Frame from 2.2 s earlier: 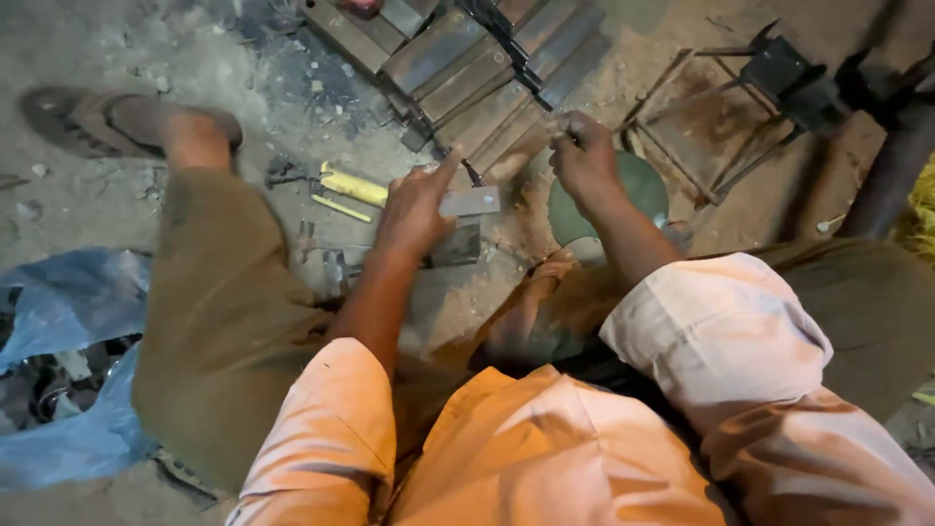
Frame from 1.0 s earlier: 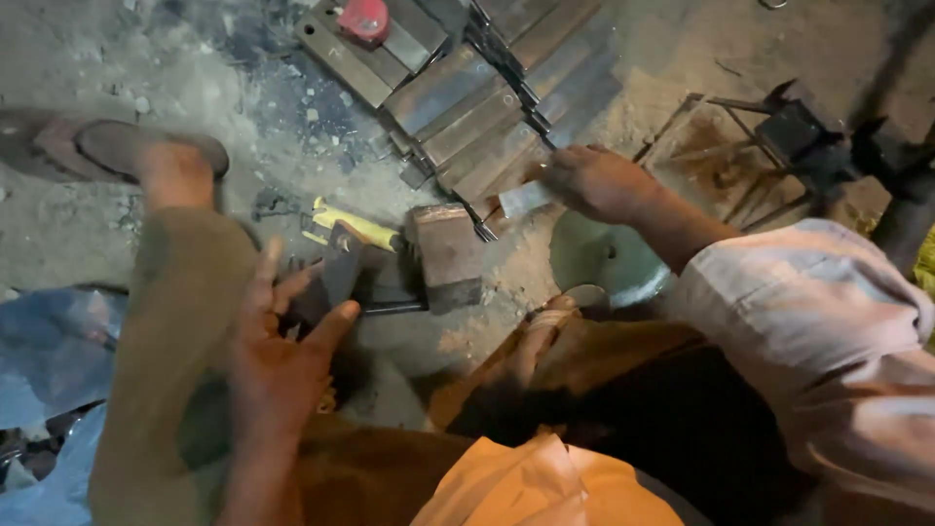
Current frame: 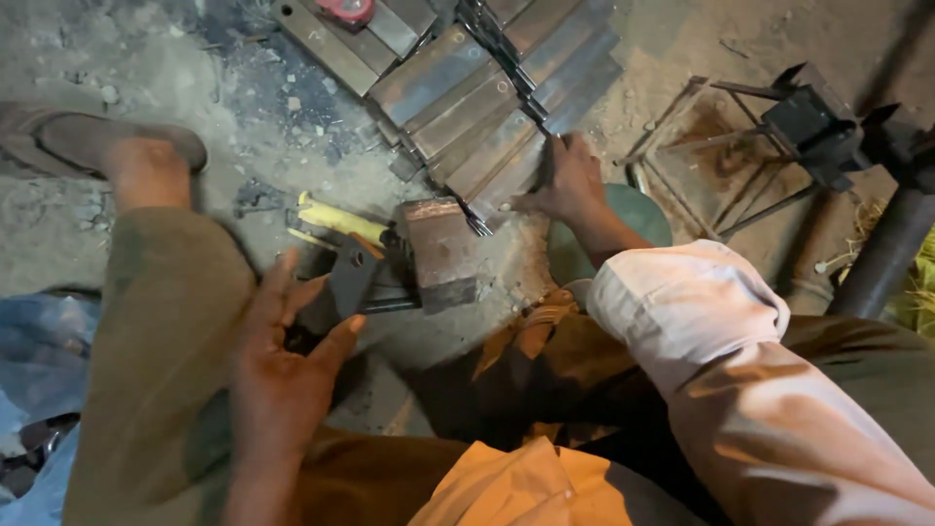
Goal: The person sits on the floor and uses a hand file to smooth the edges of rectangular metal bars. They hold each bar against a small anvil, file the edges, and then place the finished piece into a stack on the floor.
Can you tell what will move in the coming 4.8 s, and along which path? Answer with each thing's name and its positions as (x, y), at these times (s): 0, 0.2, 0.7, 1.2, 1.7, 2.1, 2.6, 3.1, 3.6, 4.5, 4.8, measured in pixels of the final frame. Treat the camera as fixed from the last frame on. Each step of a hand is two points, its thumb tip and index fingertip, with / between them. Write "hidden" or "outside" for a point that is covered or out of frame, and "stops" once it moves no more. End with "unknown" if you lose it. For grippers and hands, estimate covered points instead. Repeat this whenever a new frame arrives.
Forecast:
flat metal template bar with holes: (348, 281) (351, 278) (347, 277) (355, 269) (341, 261) (353, 296) (410, 291) (435, 281) (434, 277) (428, 258) (432, 265)
rectangular metal bar: (584, 95) (584, 95) (584, 95) (582, 57) (570, 100) (441, 229) (449, 279) (464, 291) hidden hidden hidden
left hand: (359, 324)/(294, 253) (361, 322)/(299, 251) (360, 321)/(299, 250) (365, 312)/(306, 248) (351, 309)/(289, 243) (367, 330)/(311, 261) (411, 320)/(397, 251) (397, 303)/(403, 243) (384, 302)/(399, 241) (347, 271)/(325, 220) (373, 296)/(370, 260)
right hand: (514, 206)/(548, 139) (513, 205)/(548, 141) (521, 174)/(556, 137) (557, 64)/(557, 73) (586, 103)/(588, 105) (489, 243)/(480, 228) (494, 270)/(489, 244) (484, 289)/(471, 251) (484, 284)/(474, 251) (492, 266)/(496, 255) (493, 272)/(487, 235)

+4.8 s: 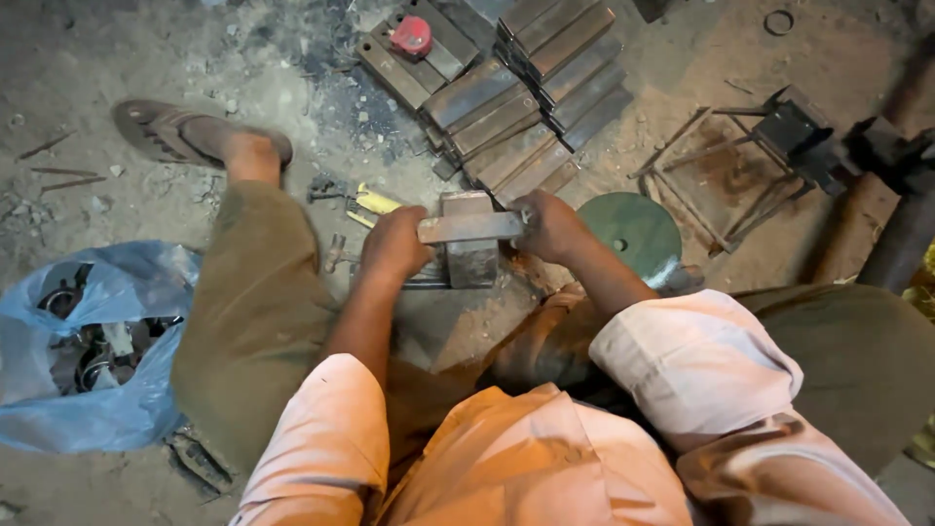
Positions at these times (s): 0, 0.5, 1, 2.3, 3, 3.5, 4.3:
left hand: (424, 244)/(424, 218) (426, 239)/(423, 209) (428, 238)/(424, 212) (405, 229)/(400, 199) (433, 235)/(423, 196) (448, 240)/(444, 214) (452, 242)/(445, 213)

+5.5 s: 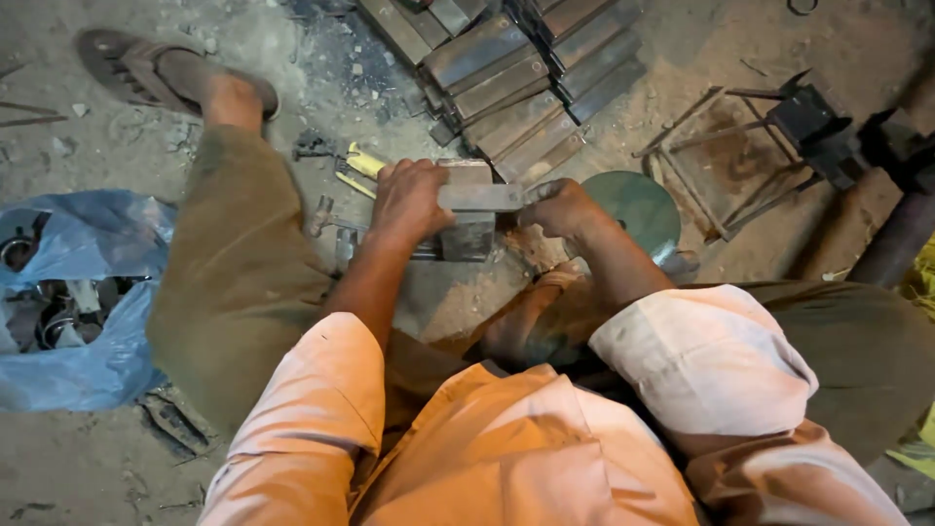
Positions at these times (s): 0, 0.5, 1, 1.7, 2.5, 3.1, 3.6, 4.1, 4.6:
flat metal template bar with holes: (475, 197) (475, 198) (478, 198) (471, 197) (469, 208) (483, 207) (490, 209) (489, 210) (501, 207)
small white chalk marker: hidden hidden hidden hidden hidden hidden hidden (562, 186) (535, 202)
left hand: (450, 218)/(446, 182) (450, 215)/(447, 184) (454, 216)/(452, 182) (440, 218)/(401, 162) (423, 223)/(388, 176) (451, 227)/(429, 179) (455, 223)/(460, 195) (472, 231)/(479, 189) (502, 225)/(504, 199)
right hand: (520, 219)/(526, 210) (522, 216)/(528, 206) (524, 212)/(527, 202) (516, 221)/(535, 211) (519, 228)/(538, 216) (539, 226)/(549, 208) (534, 223)/(527, 191) (554, 203)/(543, 175) (545, 210)/(542, 198)

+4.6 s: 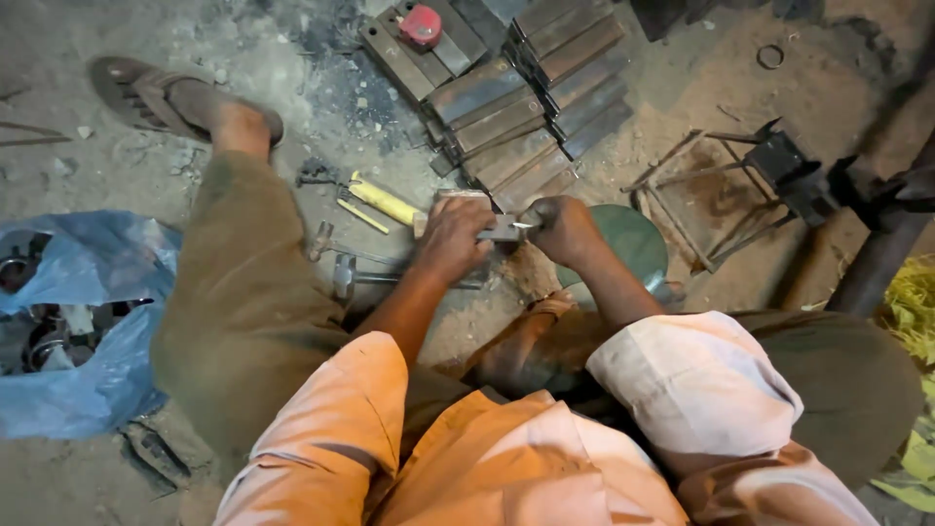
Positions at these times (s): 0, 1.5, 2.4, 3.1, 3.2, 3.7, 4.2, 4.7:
flat metal template bar with holes: (491, 228) (429, 223) (493, 227) (495, 224) (495, 226) (429, 223) (499, 226) (500, 224)
small white chalk marker: (523, 225) hidden hidden (533, 218) (528, 222) (536, 221) (543, 219) (551, 217)
right hand: (532, 232)/(530, 221) (516, 223)/(515, 218) (519, 220)/(535, 216) (521, 220)/(524, 220) (520, 220)/(524, 219) (509, 218)/(521, 208) (515, 213)/(533, 212) (523, 219)/(529, 227)

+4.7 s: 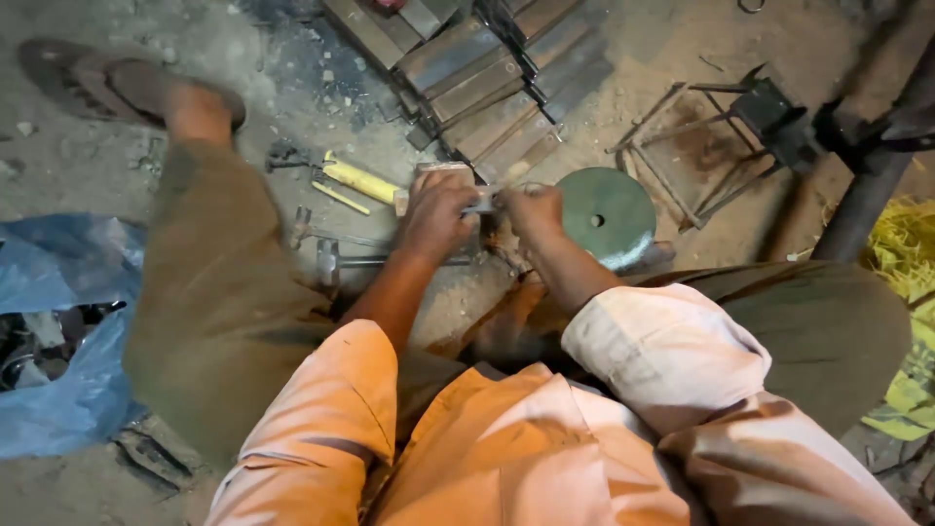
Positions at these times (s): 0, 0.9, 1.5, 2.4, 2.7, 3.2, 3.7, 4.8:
flat metal template bar with holes: (476, 200) (378, 152) (363, 178) (380, 182) (390, 189) (424, 199) (445, 246) (445, 246)
rectangular metal bar: hidden (440, 204) (478, 154) (501, 127) (499, 141) (534, 200) stops
small white chalk marker: (529, 188) (510, 156) (497, 134) (532, 102) (527, 97) hidden hidden hidden
left hand: (472, 220)/(476, 198) (371, 192)/(349, 163) (368, 241)/(353, 210) (377, 244)/(365, 213) (383, 244)/(371, 216) (407, 228)/(411, 203) (446, 323)/(430, 287) (437, 387)/(427, 359)
right hand: (500, 193)/(507, 200) (467, 225)/(461, 187) (502, 165)/(494, 151) (476, 163)/(529, 98) (471, 162)/(521, 98) (519, 111)/(547, 77) (768, 203)/(754, 138) (755, 320)/(741, 317)

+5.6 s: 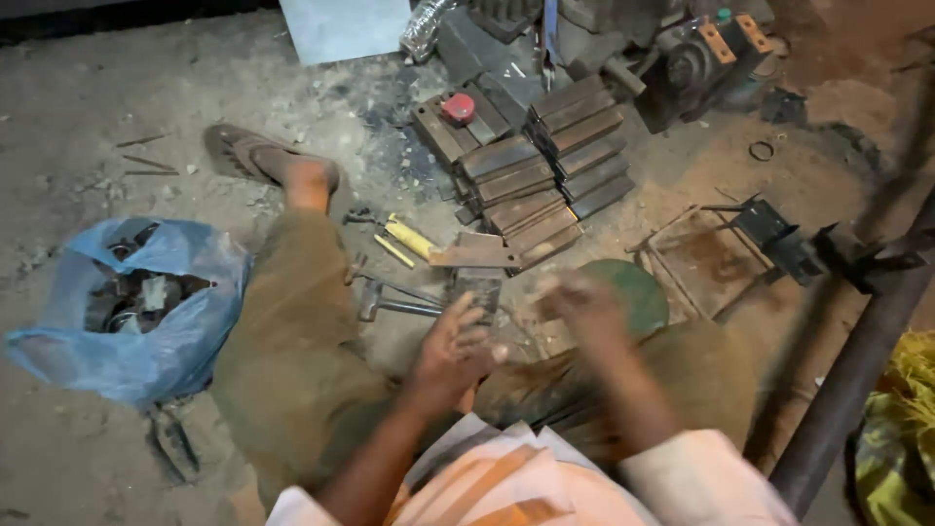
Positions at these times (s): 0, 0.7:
left hand: (500, 359)/(471, 300) (551, 386)/(532, 381)
right hand: (562, 296)/(557, 288) (476, 345)/(475, 337)

